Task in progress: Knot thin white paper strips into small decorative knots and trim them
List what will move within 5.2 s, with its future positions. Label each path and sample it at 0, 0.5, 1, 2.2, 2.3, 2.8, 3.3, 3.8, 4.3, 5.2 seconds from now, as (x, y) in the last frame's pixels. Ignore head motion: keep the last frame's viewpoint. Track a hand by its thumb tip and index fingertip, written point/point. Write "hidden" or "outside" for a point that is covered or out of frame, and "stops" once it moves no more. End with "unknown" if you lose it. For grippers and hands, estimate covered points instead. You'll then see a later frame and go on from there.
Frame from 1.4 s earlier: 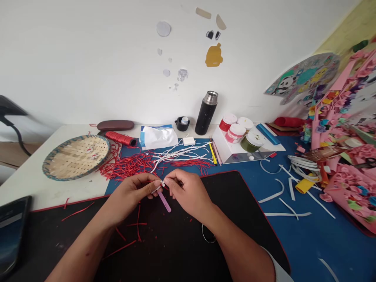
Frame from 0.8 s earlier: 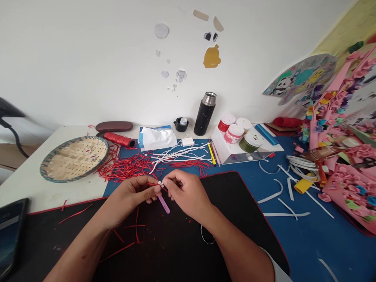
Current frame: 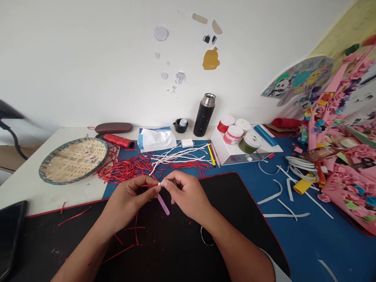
left hand: (165, 187)/(161, 191) (166, 188)/(162, 194) (167, 190)/(160, 195) (162, 195)/(161, 201) (161, 195)/(160, 201) (163, 186)/(159, 194) (162, 185)/(158, 192) (160, 189)/(157, 196) (162, 189)/(159, 192) (161, 189)/(156, 196)
right hand: (163, 181)/(163, 187) (162, 182)/(163, 188) (162, 184)/(161, 184) (163, 192)/(160, 195) (162, 193)/(160, 196) (163, 186)/(162, 187) (163, 185)/(162, 185) (162, 189)/(160, 192) (162, 187)/(161, 190) (162, 192)/(161, 195)

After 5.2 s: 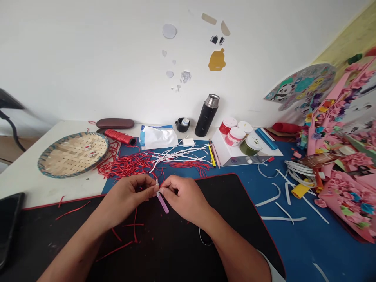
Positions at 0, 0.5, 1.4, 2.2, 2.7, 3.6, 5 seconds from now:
left hand: (162, 187)/(156, 194) (163, 187)/(159, 188) (160, 189)/(157, 197) (156, 193)/(156, 200) (161, 189)/(156, 197) (167, 192)/(159, 195) (163, 180)/(159, 191)
right hand: (162, 190)/(161, 193) (162, 184)/(162, 188) (162, 188)/(160, 192) (160, 191)/(159, 196) (162, 188)/(161, 192) (159, 183)/(162, 186) (161, 183)/(163, 188)

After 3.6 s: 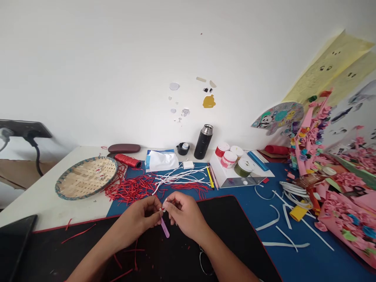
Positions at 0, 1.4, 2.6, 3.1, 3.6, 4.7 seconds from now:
left hand: (169, 211)/(161, 215) (166, 200)/(162, 211) (167, 198)/(163, 209) (167, 202)/(162, 206) (165, 204)/(161, 208) (163, 204)/(159, 206)

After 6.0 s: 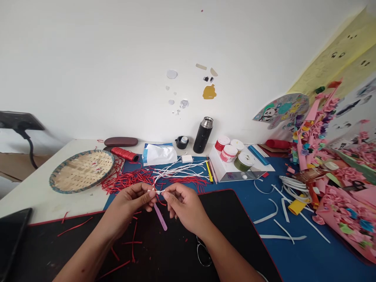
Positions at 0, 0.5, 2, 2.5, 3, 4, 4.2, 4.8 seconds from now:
left hand: (159, 192)/(157, 195) (154, 186)/(156, 192) (162, 201)/(164, 194) (164, 202)/(165, 195) (164, 200)/(165, 194) (163, 195)/(160, 193) (164, 195)/(161, 197) (162, 191)/(157, 199)

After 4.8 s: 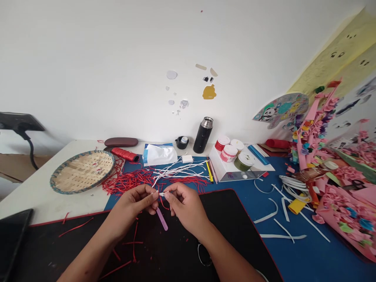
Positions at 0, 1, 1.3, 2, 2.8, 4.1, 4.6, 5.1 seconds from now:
small white paper strip knot: (161, 194) (163, 194) (164, 194) (159, 191) (149, 179) (147, 180) (152, 184) (155, 184)
pink tweezers: (162, 218) (162, 218) (162, 218) (162, 218) (162, 218) (154, 197) (159, 195) (164, 193)
left hand: (163, 192)/(158, 199) (166, 196)/(161, 200) (166, 198)/(163, 201) (161, 194)/(159, 196) (152, 185)/(151, 186) (151, 183)/(149, 185) (157, 187)/(153, 187) (160, 189)/(157, 189)
right hand: (165, 193)/(164, 195) (166, 192)/(165, 196) (164, 194)/(164, 196) (164, 194)/(163, 197) (167, 191)/(168, 195) (155, 199)/(160, 200) (161, 193)/(158, 190) (166, 189)/(162, 188)

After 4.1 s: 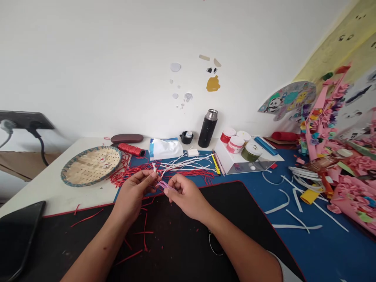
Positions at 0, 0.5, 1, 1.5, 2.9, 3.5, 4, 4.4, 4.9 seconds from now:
small white paper strip knot: (155, 170) (160, 174) (163, 173) stops
pink tweezers: (163, 185) (169, 181) (174, 179) (174, 179) (171, 203) (176, 178) (174, 181) stops
left hand: (160, 173)/(157, 176) (165, 176)/(161, 178) (169, 177)/(166, 179) (170, 178)/(166, 180) (168, 178)/(164, 179) (171, 179)/(165, 182) (170, 178)/(164, 180) stops
right hand: (164, 190)/(169, 190) (169, 182)/(166, 180) (175, 178)/(170, 178) (175, 178)/(170, 178) (164, 184)/(162, 190) (174, 180)/(173, 183) (172, 183)/(173, 189) stops

